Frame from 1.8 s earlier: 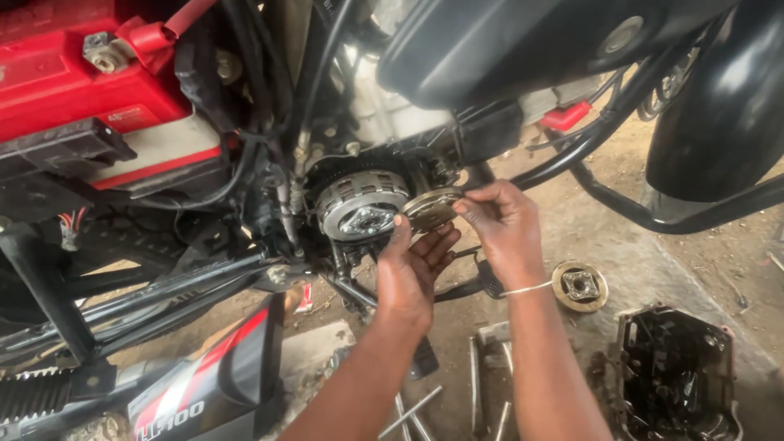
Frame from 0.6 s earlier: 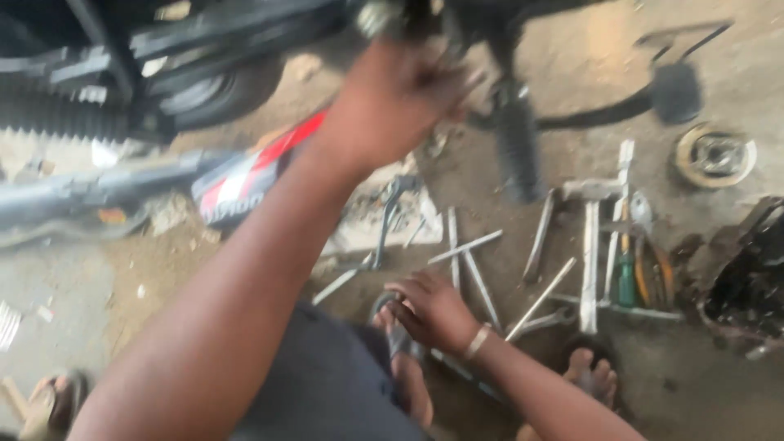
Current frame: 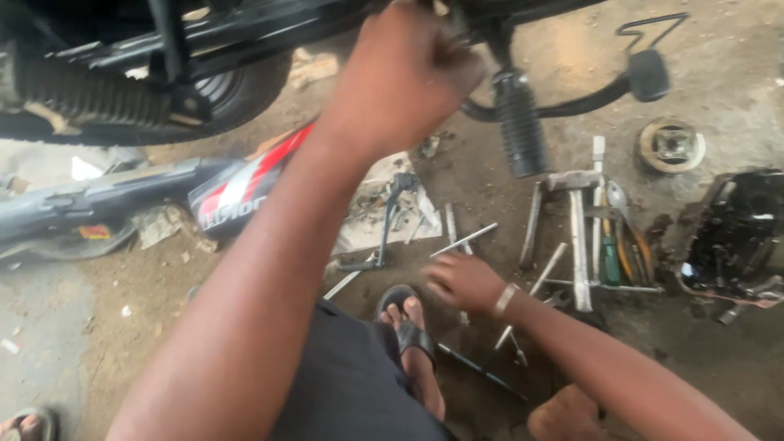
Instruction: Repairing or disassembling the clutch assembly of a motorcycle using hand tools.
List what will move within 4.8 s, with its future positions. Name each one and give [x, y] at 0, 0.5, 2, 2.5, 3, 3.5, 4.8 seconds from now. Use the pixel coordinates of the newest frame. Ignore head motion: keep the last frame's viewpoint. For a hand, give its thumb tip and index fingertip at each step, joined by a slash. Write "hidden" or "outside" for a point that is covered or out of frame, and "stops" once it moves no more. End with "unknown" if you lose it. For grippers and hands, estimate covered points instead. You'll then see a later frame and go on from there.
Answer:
green-handled screwdriver with yellow shaft: [609, 243] [609, 243] [649, 267] [633, 284] [662, 302] [704, 371] [656, 276]
metal kick-start lever: [387, 223] [403, 227] [441, 226] [441, 226] [441, 226] [441, 226] hidden
left hand: [469, 63]/[441, 83] [436, 120]/[411, 137] [382, 231]/[372, 223] [379, 240]/[372, 222] [389, 231]/[385, 228] [477, 119]/[494, 96] [650, 98]/[679, 98]
right hand: [432, 287]/[425, 273] [404, 262]/[403, 259] [645, 292]/[663, 278] [628, 309]/[648, 295] [679, 339]/[684, 319] outside/[743, 382] [710, 349]/[667, 289]

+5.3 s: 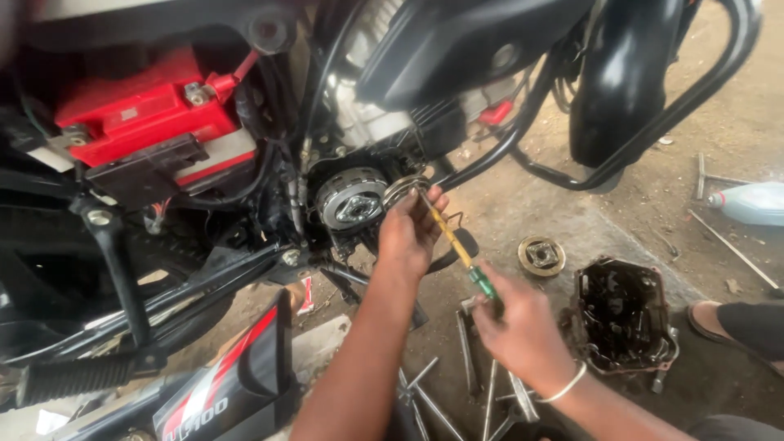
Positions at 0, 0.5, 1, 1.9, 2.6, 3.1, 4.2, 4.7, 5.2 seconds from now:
green-handled screwdriver with yellow shaft: [467, 261] [450, 259] [464, 261] [459, 263] [463, 257] [459, 264] [475, 278] [499, 344] [488, 353]
left hand: [411, 195]/[425, 191] [420, 220]/[441, 216] [439, 217]/[447, 229] [448, 223]/[450, 228] [438, 215]/[450, 225] [437, 216]/[449, 218] [331, 342]/[339, 343] [337, 402]/[329, 394] [339, 397]/[330, 398]
right hand: [477, 303]/[473, 266] [476, 286]/[461, 275] [487, 297]/[488, 291] [478, 304]/[483, 281] [505, 291]/[487, 306] [482, 296]/[463, 295] [485, 309]/[483, 282] [518, 381]/[509, 340] [510, 393]/[496, 352]

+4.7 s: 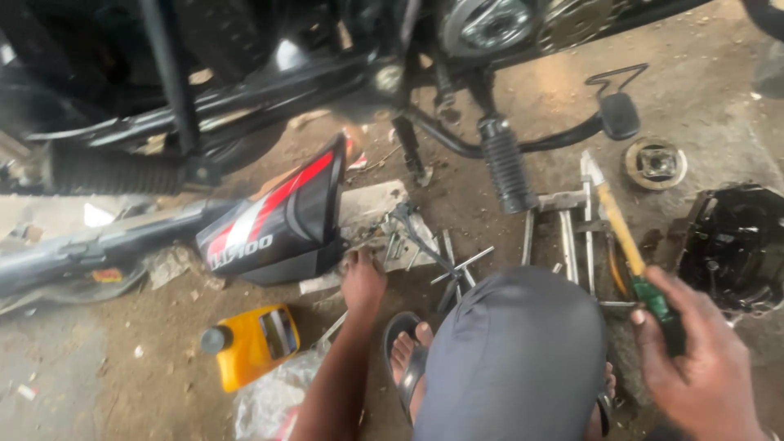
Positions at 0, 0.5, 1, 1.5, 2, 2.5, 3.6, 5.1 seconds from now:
green-handled screwdriver with yellow shaft: [637, 269] [626, 276] [643, 316] [660, 332] [645, 248] [616, 153] [612, 158] [633, 170]
small screw: hidden hidden hidden [659, 174] [607, 122] [566, 65] hidden hidden
left hand: [376, 261]/[368, 251] [375, 256]/[366, 254] [452, 180]/[465, 161] [640, 180]/[673, 169] [591, 106]/[619, 104] [550, 63]/[577, 59] [604, 107]/[609, 107] [592, 104]/[598, 108]
right hand: [644, 317]/[660, 269] [635, 327]/[644, 279] [655, 365]/[668, 328] [671, 376]/[702, 330] [643, 303]/[652, 258] [607, 209]/[623, 158] [624, 216]/[655, 205] [647, 239]/[658, 218]

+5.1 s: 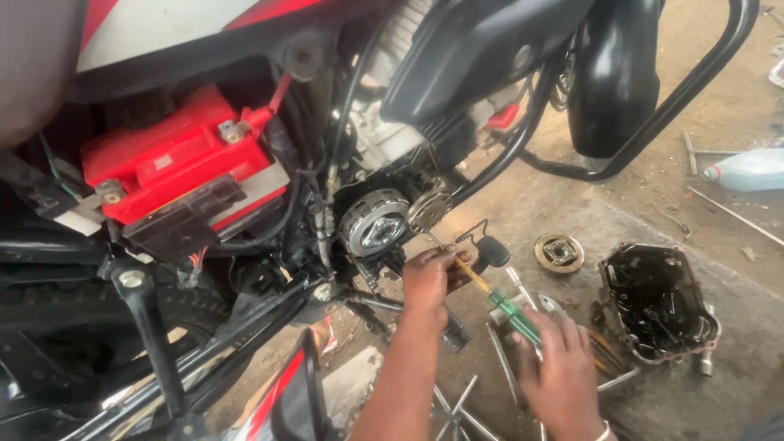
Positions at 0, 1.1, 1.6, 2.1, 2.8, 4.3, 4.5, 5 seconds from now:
green-handled screwdriver with yellow shaft: [490, 292] [485, 289] [485, 291] [476, 295] [479, 295] [477, 301] [493, 316] [546, 346]
left hand: [451, 252]/[458, 250] [442, 246]/[448, 243] [439, 247]/[444, 241] [441, 243]/[439, 239] [400, 211]/[428, 212] [400, 219]/[431, 227] [394, 308]/[392, 295] [362, 437]/[351, 426]
right hand: [522, 337]/[527, 314] [521, 323]/[502, 336] [501, 329]/[514, 302] [495, 323]/[500, 303] [488, 314]/[491, 293] [494, 323]/[491, 305] [507, 337]/[507, 316] [563, 378]/[561, 357]

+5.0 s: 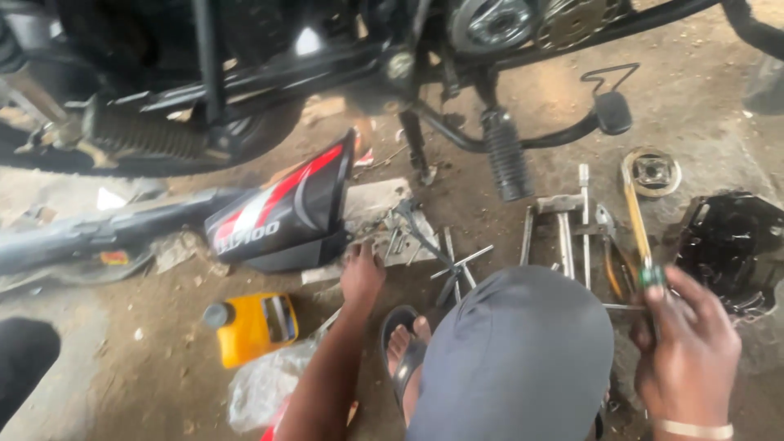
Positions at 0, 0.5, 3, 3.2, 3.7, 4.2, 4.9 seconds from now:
green-handled screwdriver with yellow shaft: [647, 260] [619, 287] [589, 311] [610, 317] [638, 310] [726, 244] [650, 138]
small screw: hidden hidden hidden hidden [718, 180] [631, 101] [589, 41]
left hand: [376, 258]/[369, 245] [387, 241]/[386, 222] [393, 237]/[404, 232] [441, 205]/[455, 197] [698, 180]/[724, 177] [617, 88]/[634, 92] [574, 39]/[592, 40]
right hand: [647, 297]/[657, 278] [627, 326]/[636, 306] [596, 337]/[611, 322] [622, 351]/[631, 321] [667, 364]/[670, 331] [732, 307]/[746, 256] [641, 191]/[669, 149]

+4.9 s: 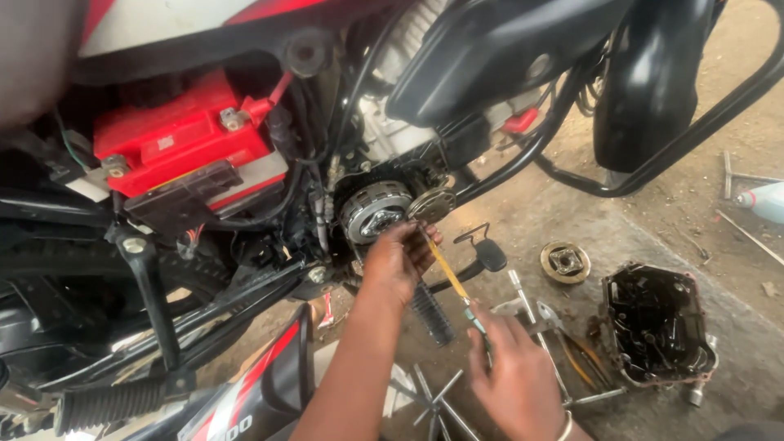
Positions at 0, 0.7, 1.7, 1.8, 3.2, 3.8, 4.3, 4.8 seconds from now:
left hand: [410, 227]/[422, 226] [423, 251]/[445, 253] [448, 250]/[454, 263] [439, 252]/[454, 258] [434, 245]/[444, 241] [432, 239]/[442, 240] [427, 234]/[439, 234] [415, 225]/[425, 226]
right hand: [475, 337]/[476, 305] [485, 318]/[478, 320] [492, 337]/[504, 321] [508, 333]/[502, 329] [504, 343]/[496, 352] [516, 350]/[493, 327] [473, 342]/[480, 326] [463, 322]/[464, 293]

